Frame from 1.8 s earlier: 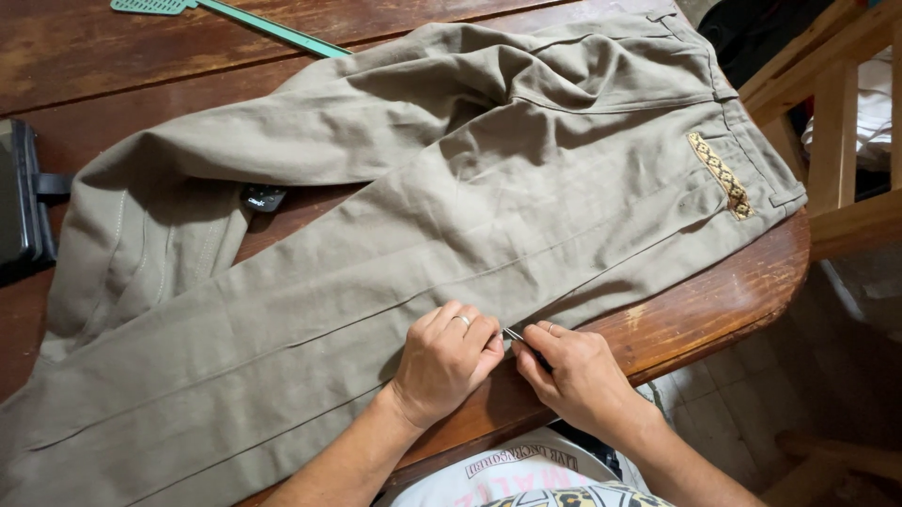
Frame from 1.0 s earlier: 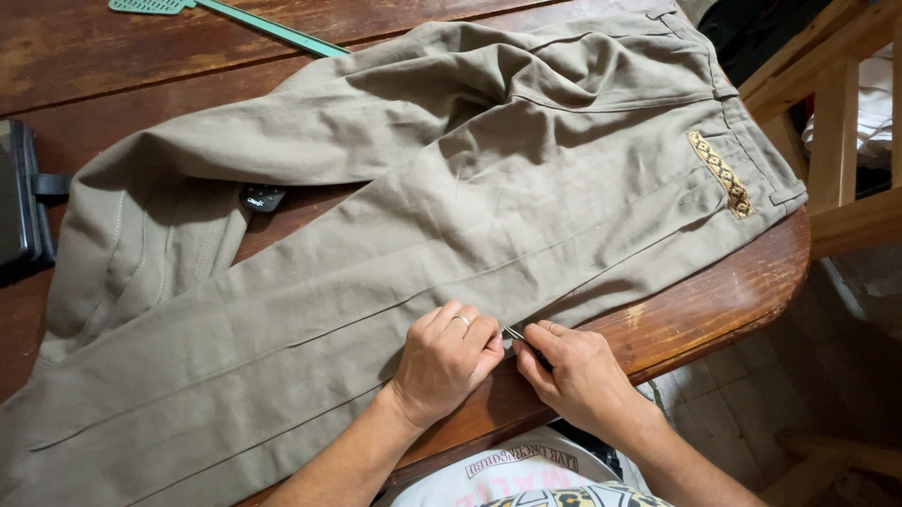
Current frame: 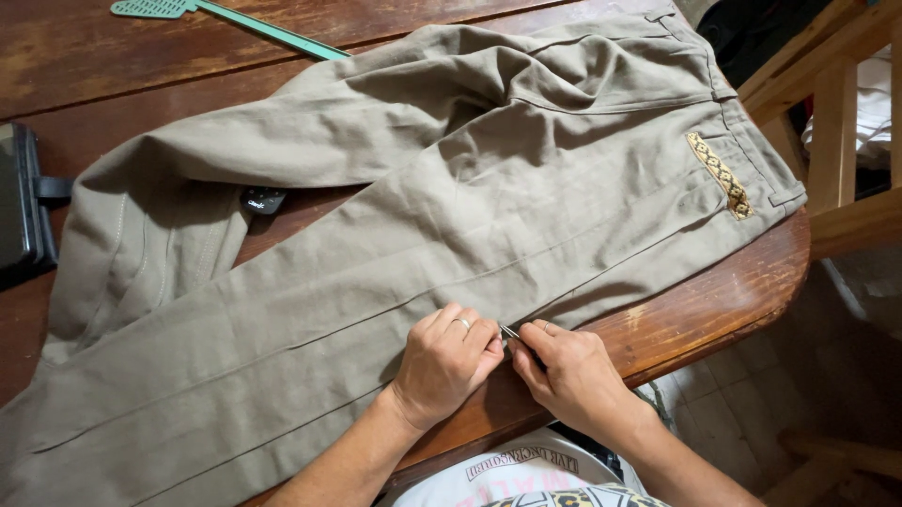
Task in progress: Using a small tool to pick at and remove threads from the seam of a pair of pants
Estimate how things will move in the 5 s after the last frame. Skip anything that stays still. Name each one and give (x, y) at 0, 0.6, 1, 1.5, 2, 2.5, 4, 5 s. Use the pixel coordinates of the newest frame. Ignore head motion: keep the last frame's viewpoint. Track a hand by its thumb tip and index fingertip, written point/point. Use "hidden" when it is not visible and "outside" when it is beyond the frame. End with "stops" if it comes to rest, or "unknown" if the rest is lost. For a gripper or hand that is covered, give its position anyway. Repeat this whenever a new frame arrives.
small blue-handled thread snips: (524, 345) (526, 344) (527, 344) (524, 327) (606, 308) (609, 314) (627, 293) (636, 332)
left hand: (494, 328)/(487, 338) (490, 326)/(484, 338) (488, 324)/(484, 338) (495, 327)/(485, 342) (485, 324)/(481, 342) (553, 292)/(547, 318) (553, 304)/(549, 325) (564, 311)/(552, 314)
right hand: (520, 348)/(537, 359) (518, 347)/(539, 360) (518, 347)/(539, 360) (517, 330)/(531, 346) (597, 311)/(600, 340) (593, 315)/(624, 341) (598, 288)/(590, 275) (604, 340)/(609, 350)

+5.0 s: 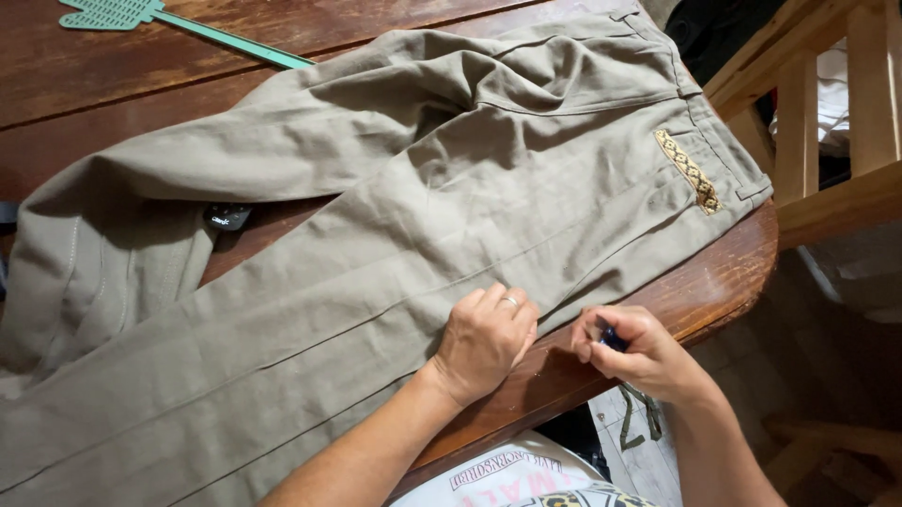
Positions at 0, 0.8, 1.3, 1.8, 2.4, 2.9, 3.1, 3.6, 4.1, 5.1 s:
small blue-handled thread snips: (607, 335) (546, 336) (543, 326) (595, 312) (552, 340) (515, 363) (494, 344) (467, 350) stops
left hand: (537, 316)/(526, 320) (483, 346)/(476, 336) (517, 332)/(495, 339) (487, 347)/(482, 323) (455, 345)/(451, 343) (435, 354)/(438, 341) (433, 357)/(435, 342) (433, 342)/(441, 342) stops
right hand: (577, 346)/(583, 355) (532, 336)/(545, 344) (514, 335)/(505, 350) (574, 320)/(552, 319) (790, 388)/(798, 317) (509, 376)/(509, 378) (488, 352)/(495, 368) (454, 355)/(479, 367) (447, 354)/(474, 369) (448, 352)/(471, 365)

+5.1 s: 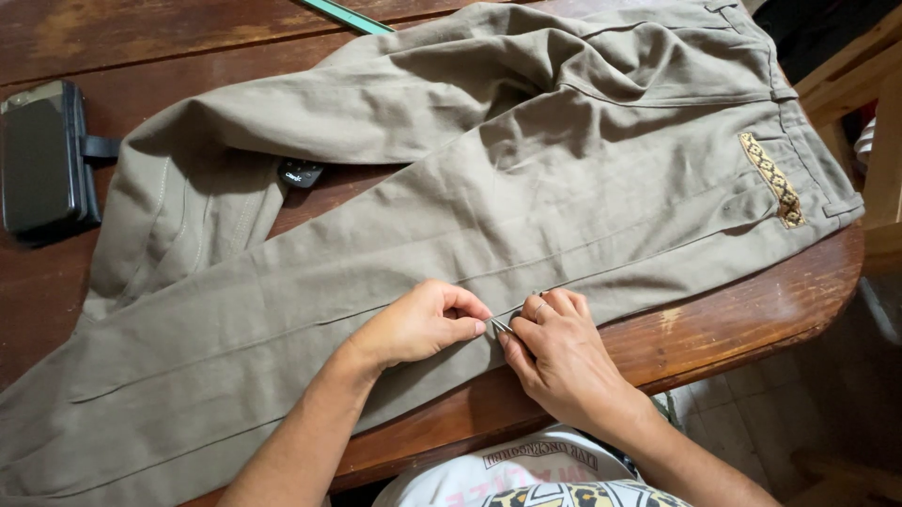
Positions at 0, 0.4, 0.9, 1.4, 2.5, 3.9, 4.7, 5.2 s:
small blue-handled thread snips: (514, 337) (513, 335) (518, 317) (572, 324) (562, 313) (560, 353) (680, 316) (744, 296)
left hand: (483, 328)/(490, 328) (482, 328)/(491, 330) (483, 329)/(491, 330) (524, 311)/(524, 310) (518, 304)/(530, 318) (530, 344)/(523, 319) (517, 323)/(501, 326) (442, 383)/(408, 287)
right hand: (501, 336)/(521, 352) (501, 336)/(521, 351) (503, 319)/(522, 334) (559, 325)/(571, 344) (548, 314)/(562, 331) (546, 352)/(527, 361) (587, 277)/(578, 270) (711, 291)/(698, 265)

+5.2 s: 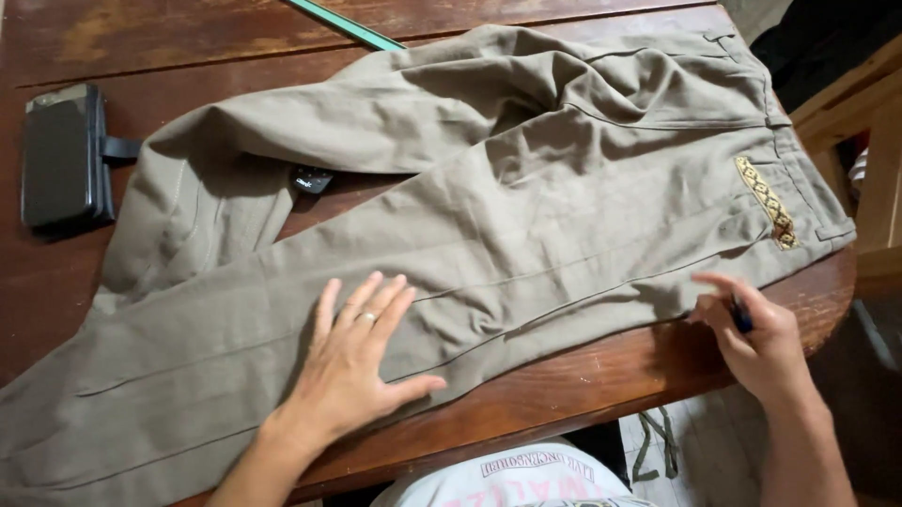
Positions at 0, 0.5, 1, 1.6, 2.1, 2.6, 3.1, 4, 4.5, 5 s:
small blue-handled thread snips: (738, 313) (719, 283) (779, 430) (630, 365) (545, 318) (553, 320) (555, 329) (500, 355) stops
khaki pants: (467, 224) (466, 225) (440, 223) stops
left hand: (442, 386)/(412, 291) (456, 356)/(439, 269) (447, 346)/(436, 335) (445, 328)/(441, 327) (475, 340)/(464, 332) (460, 312)/(460, 306) (463, 322)/(460, 329) (455, 326)/(444, 348) stops
right hand: (707, 307)/(694, 281) (703, 277)/(706, 264) (716, 448)/(727, 373) (621, 376)/(603, 366) (536, 324)/(528, 338) (544, 304)/(521, 312) (546, 310)/(524, 314) (489, 356)/(509, 372) stops

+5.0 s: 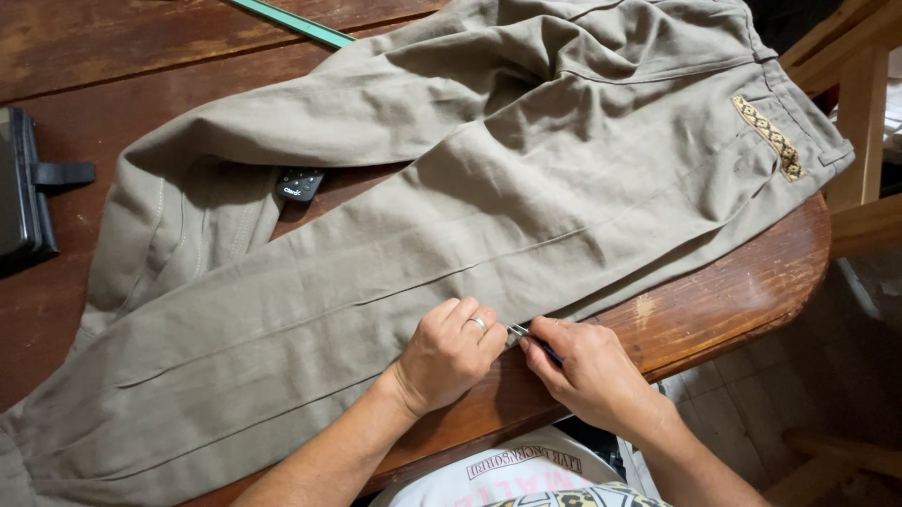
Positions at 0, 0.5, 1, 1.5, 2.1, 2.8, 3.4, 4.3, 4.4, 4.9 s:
small blue-handled thread snips: (537, 342) (536, 343) (535, 343) (534, 341) (528, 339) (562, 327) (594, 316) (621, 293) (615, 300) (580, 312)
left hand: (495, 318)/(484, 346) (496, 317)/(484, 346) (498, 318)/(483, 347) (496, 317)/(482, 347) (497, 315)/(483, 348) (496, 319)/(484, 342) (546, 301)/(545, 314) (553, 301)/(537, 321) (553, 301)/(537, 321) (556, 310)/(541, 326)
right hand: (526, 344)/(550, 358) (525, 345)/(549, 358) (525, 345)/(548, 356) (526, 346)/(547, 356) (521, 342)/(542, 354) (543, 303)/(555, 316) (580, 317)/(610, 344) (603, 287)/(593, 308) (582, 297)/(580, 281) (570, 317)/(571, 304)

